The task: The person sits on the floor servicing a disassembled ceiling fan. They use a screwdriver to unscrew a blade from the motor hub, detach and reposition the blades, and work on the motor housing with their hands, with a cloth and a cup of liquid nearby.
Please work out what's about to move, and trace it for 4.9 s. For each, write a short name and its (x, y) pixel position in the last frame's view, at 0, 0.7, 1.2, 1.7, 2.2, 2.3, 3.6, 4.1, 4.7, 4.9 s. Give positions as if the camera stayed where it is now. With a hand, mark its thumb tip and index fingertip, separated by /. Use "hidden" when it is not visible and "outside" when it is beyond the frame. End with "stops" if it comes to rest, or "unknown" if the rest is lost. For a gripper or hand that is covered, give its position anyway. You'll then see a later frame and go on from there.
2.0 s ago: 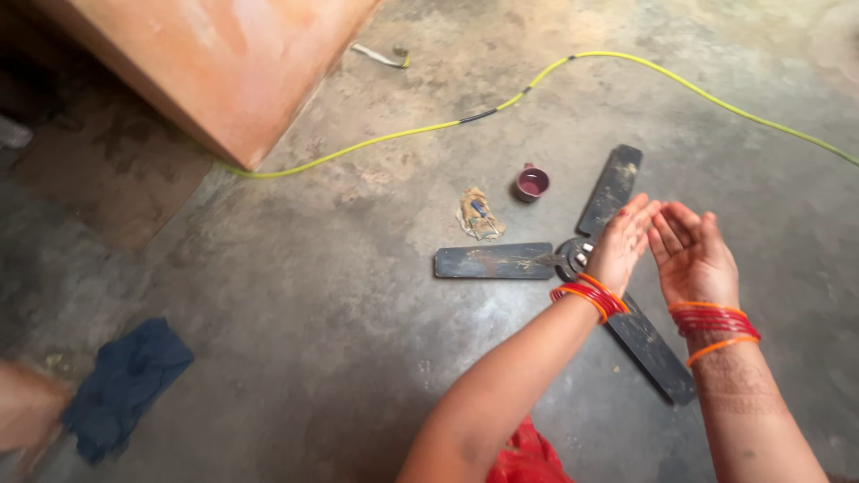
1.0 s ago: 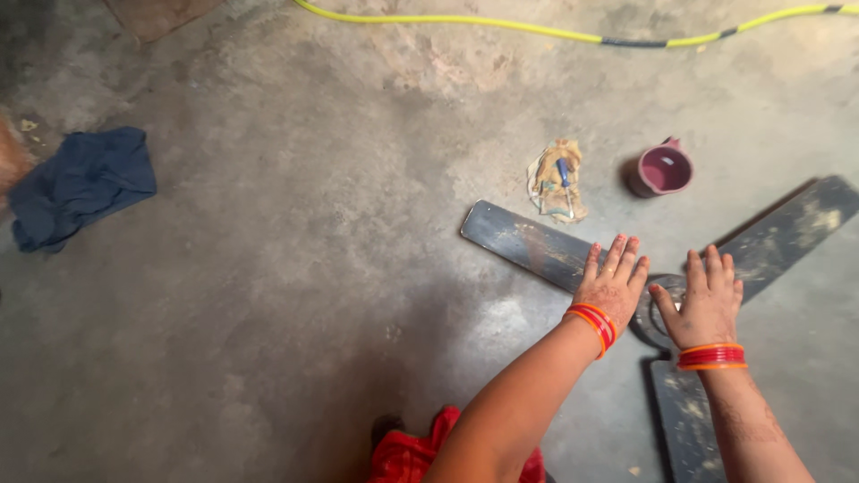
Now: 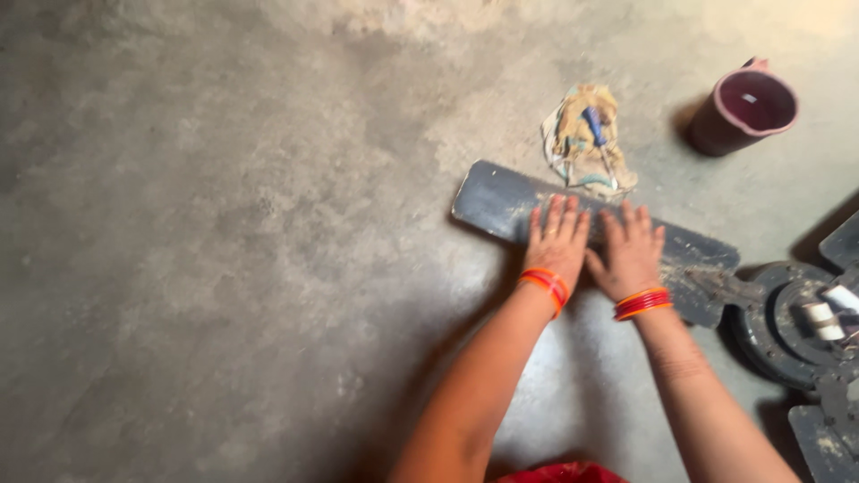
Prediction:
blue-handled screwdriver: (601, 142) (601, 142) (601, 142) (601, 142) (601, 142) (601, 142) (606, 139) (611, 143) (654, 161) (668, 183)
left hand: (584, 242)/(588, 202) (593, 226)/(604, 191) (600, 276)/(615, 189) (585, 283)/(602, 202) (580, 280)/(596, 204) (585, 269)/(603, 197) (558, 266)/(576, 206) (546, 257)/(568, 218) (567, 251)/(568, 212) (613, 263)/(610, 198)
right hand: (583, 253)/(603, 207) (595, 222)/(616, 176) (614, 190)/(631, 170) (599, 192)/(604, 181) (589, 191)/(593, 190) (589, 194)/(592, 194) (603, 167)/(599, 168) (604, 165)/(611, 163) (669, 189)/(661, 188) (689, 207)/(681, 206)

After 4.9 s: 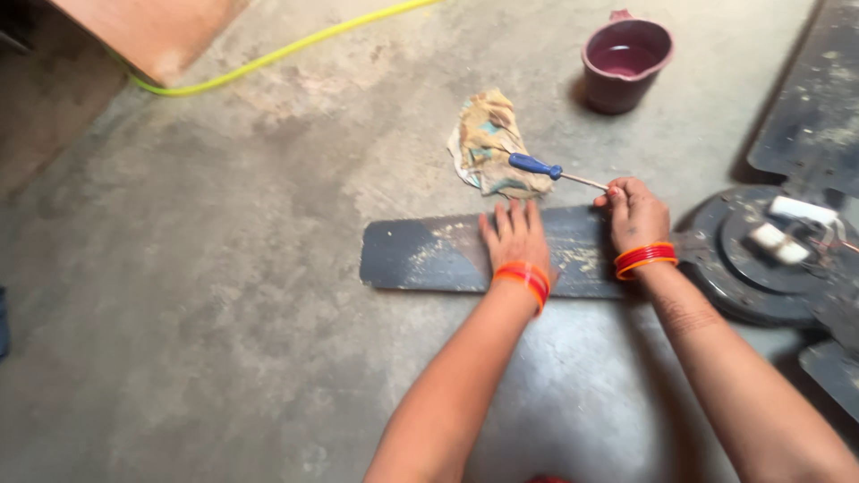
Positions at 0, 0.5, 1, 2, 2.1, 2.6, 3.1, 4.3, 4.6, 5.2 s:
blue-handled screwdriver: (558, 173) (695, 239) (732, 306) outside outside outside outside (658, 297) (589, 272) (514, 257)
left hand: (556, 274)/(527, 207) (656, 265)/(655, 191) (697, 280)/(695, 268) outside outside outside outside (646, 261)/(663, 219) (590, 244)/(600, 206) (524, 234)/(533, 201)
right hand: (615, 189)/(609, 189) (781, 228)/(760, 236) (821, 299)/(793, 305) outside outside outside outside (677, 265)/(674, 215) (614, 258)/(605, 210) (555, 254)/(536, 212)

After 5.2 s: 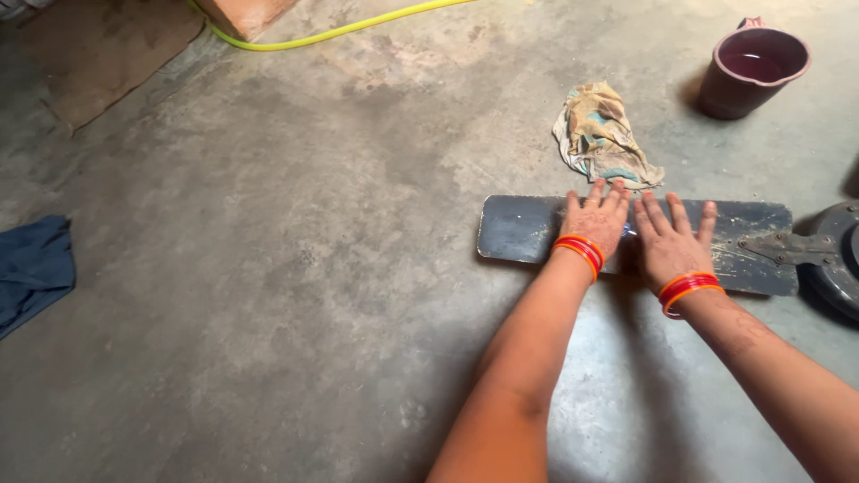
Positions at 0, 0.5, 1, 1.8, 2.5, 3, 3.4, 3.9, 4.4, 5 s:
blue-handled screwdriver: (629, 231) (684, 232) (801, 242) outside outside outside outside outside outside outside
left hand: (616, 215)/(628, 184) (672, 214)/(698, 181) (771, 240)/(774, 224) outside/(850, 246) (838, 310)/(849, 281) (740, 286)/(741, 213) (779, 334)/(818, 232) (763, 304)/(807, 237) (760, 303)/(795, 251) (745, 314)/(792, 274)
right hand: (651, 237)/(636, 193) (703, 238)/(702, 195) (791, 281)/(851, 233) outside/(853, 249) outside/(847, 276) outside outside outside outside outside

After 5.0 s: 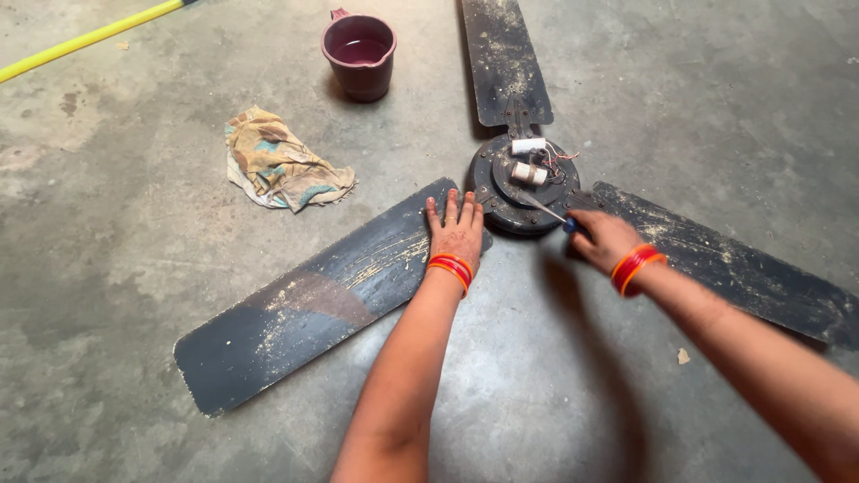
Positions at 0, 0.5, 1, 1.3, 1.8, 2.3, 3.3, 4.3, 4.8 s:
blue-handled screwdriver: (558, 219) (532, 203) (531, 199) (520, 195) (502, 200) (498, 195) (522, 196) stops
dark three-blade ceiling fan: (523, 184) (523, 184) (523, 184) (523, 184) (523, 184) (529, 186) (522, 193) (500, 192) (486, 190)
left hand: (471, 247)/(477, 198) (470, 248)/(482, 201) (468, 262)/(481, 202) (474, 238)/(483, 198) (479, 232)/(483, 197) (479, 225)/(483, 194) (484, 229)/(489, 195) (487, 233)/(489, 204) (490, 277)/(493, 183)
right hand: (571, 232)/(569, 211) (562, 199)/(547, 198) (553, 197)/(557, 202) (540, 189)/(535, 184) (523, 191)/(523, 191) (517, 194)/(511, 175) (520, 193)/(548, 196) (522, 191)/(541, 189) (532, 194)/(564, 204)

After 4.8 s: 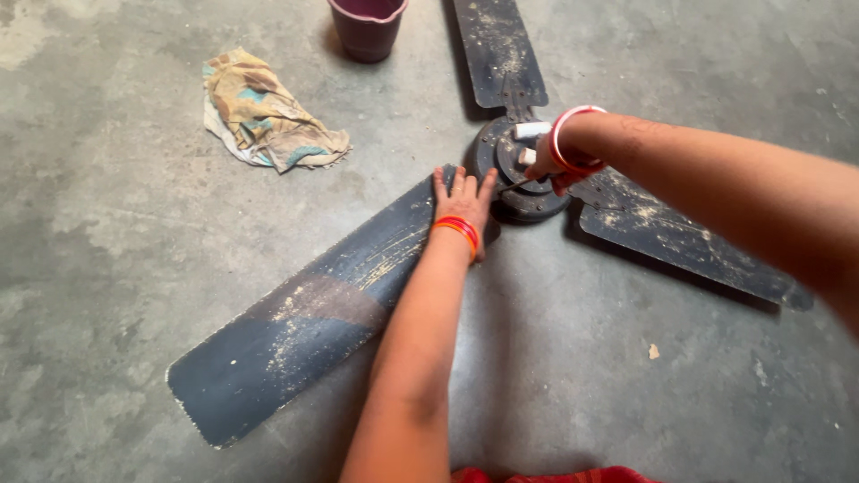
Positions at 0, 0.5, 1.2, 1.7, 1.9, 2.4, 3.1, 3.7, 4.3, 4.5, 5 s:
left hand: (477, 261)/(491, 165) (484, 264)/(497, 173) (475, 258)/(486, 181) (476, 263)/(485, 185) (477, 256)/(486, 180) (473, 250)/(484, 180) (476, 234)/(487, 176) (473, 216)/(480, 174) (472, 228)/(480, 179) (473, 239)/(483, 180) (478, 229)/(485, 179)
right hand: (529, 181)/(559, 195) (536, 192)/(545, 177) (524, 180)/(546, 181) (510, 194)/(508, 182) (511, 175)/(525, 158) (529, 171)/(541, 155) (530, 182)/(549, 164) (527, 181)/(533, 171) (526, 176)/(540, 177) (529, 184)/(544, 168) (543, 185)/(558, 173)

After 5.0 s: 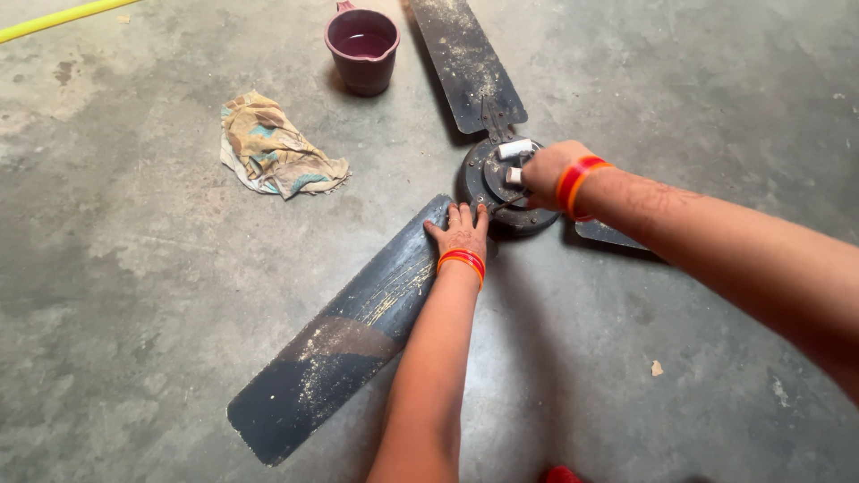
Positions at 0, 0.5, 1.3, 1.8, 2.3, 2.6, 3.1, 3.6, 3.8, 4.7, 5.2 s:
blue-handled screwdriver: (517, 200) (507, 199) (505, 202) (496, 209) (506, 202) (499, 207) (502, 207) (495, 207) (496, 206) (498, 205) (508, 197)
right hand: (534, 201)/(549, 189) (514, 186)/(524, 178) (512, 189)/(529, 181) (528, 197)/(528, 199) (513, 194)/(529, 182) (525, 193)/(529, 190) (528, 209)/(537, 200) (515, 194)/(504, 188) (517, 199)/(519, 196) (516, 192)/(526, 185) (503, 170)/(524, 164)

